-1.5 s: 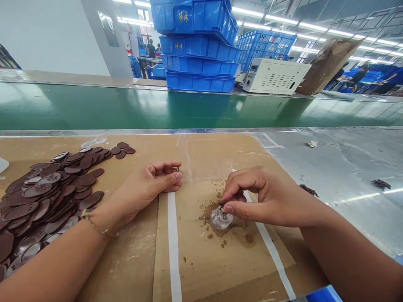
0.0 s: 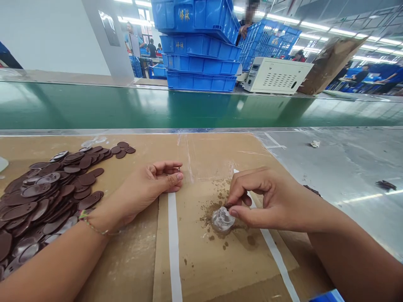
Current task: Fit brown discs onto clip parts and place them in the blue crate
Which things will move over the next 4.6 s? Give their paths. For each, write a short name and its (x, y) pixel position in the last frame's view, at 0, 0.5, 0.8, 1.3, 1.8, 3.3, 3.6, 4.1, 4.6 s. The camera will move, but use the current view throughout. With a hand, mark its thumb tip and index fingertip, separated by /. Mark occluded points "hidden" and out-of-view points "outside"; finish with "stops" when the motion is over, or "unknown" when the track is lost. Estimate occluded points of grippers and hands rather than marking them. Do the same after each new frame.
brown oval disc: (179, 169) (178, 171) (201, 183) (211, 195) (210, 192) (209, 193) (207, 193) (205, 196) (205, 196)
small brown pronged clip part: (227, 206) (235, 193) (239, 177) (228, 183) (220, 188) (215, 191) (213, 190) stops
left hand: (187, 174)/(183, 165) (185, 179)/(179, 163) (210, 195)/(203, 173) (221, 201)/(219, 179) (223, 204)/(219, 181) (216, 200)/(215, 184) (216, 201)/(215, 187) (214, 204)/(212, 193) (212, 202)/(210, 189)
right hand: (234, 212)/(234, 214) (233, 194)/(236, 195) (238, 170)/(240, 173) (231, 180)/(230, 180) (224, 194)/(225, 189) (214, 193)/(225, 199) stops

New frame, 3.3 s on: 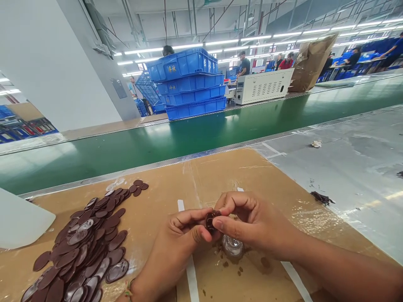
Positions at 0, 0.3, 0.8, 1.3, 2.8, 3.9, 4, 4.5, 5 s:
small brown pronged clip part: (215, 219) (212, 219) (209, 224) (209, 224) (211, 220) (215, 218) stops
left hand: (217, 228)/(216, 212) (216, 230)/(217, 214) (213, 233)/(215, 220) (212, 231)/(213, 217) (216, 233)/(217, 225) (219, 230)/(215, 215) stops

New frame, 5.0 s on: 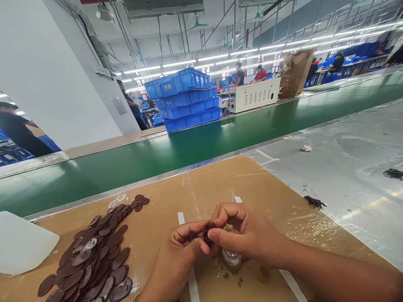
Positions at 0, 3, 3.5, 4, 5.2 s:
brown oval disc: (207, 234) outside outside hidden hidden
small brown pronged clip part: (211, 230) outside outside hidden hidden
small brown pronged clip part: hidden hidden hidden (283, 160) (223, 246)
right hand: (211, 237)/(222, 235) outside outside/(394, 216) (280, 167)/(279, 166) (223, 254)/(229, 253)

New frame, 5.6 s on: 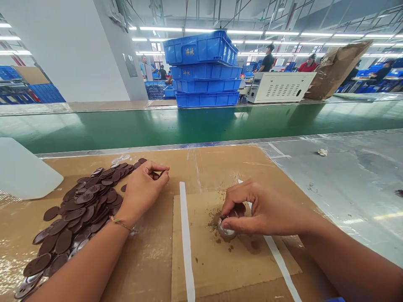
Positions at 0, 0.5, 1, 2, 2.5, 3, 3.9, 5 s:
brown oval disc: (155, 175) (154, 174) (170, 170) (207, 192) (194, 184) (195, 188) (207, 190) (208, 191)
small brown pronged clip part: (223, 217) (227, 212) (227, 213) (226, 185) (222, 183) (222, 183) (218, 182) (218, 186)
left hand: (170, 173)/(166, 171) (173, 169)/(168, 166) (180, 173)/(172, 165) (211, 202)/(209, 180) (191, 177)/(201, 180) (206, 185)/(196, 185) (212, 195)/(205, 176) (209, 199)/(208, 179)
right hand: (223, 225)/(226, 225) (230, 216)/(231, 219) (231, 218)/(232, 221) (230, 179)/(229, 180) (226, 178)/(223, 181) (226, 178)/(222, 181) (223, 176)/(219, 181) (218, 186)/(218, 186)

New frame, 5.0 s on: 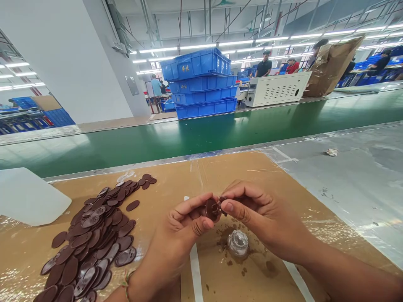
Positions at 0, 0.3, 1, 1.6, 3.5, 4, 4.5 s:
small brown pronged clip part: (222, 205) (218, 207) (216, 208) stops
right hand: (222, 206)/(223, 206) (220, 207)/(220, 211) (216, 213)/(221, 219) (215, 213)/(223, 218) (216, 222)/(225, 212) (213, 219)/(226, 217) (213, 219)/(226, 223)

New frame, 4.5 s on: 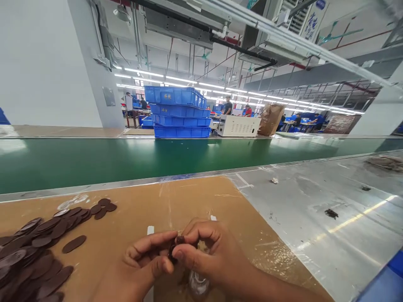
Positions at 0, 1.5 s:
right hand: (175, 253)/(189, 256) (177, 252)/(179, 256)

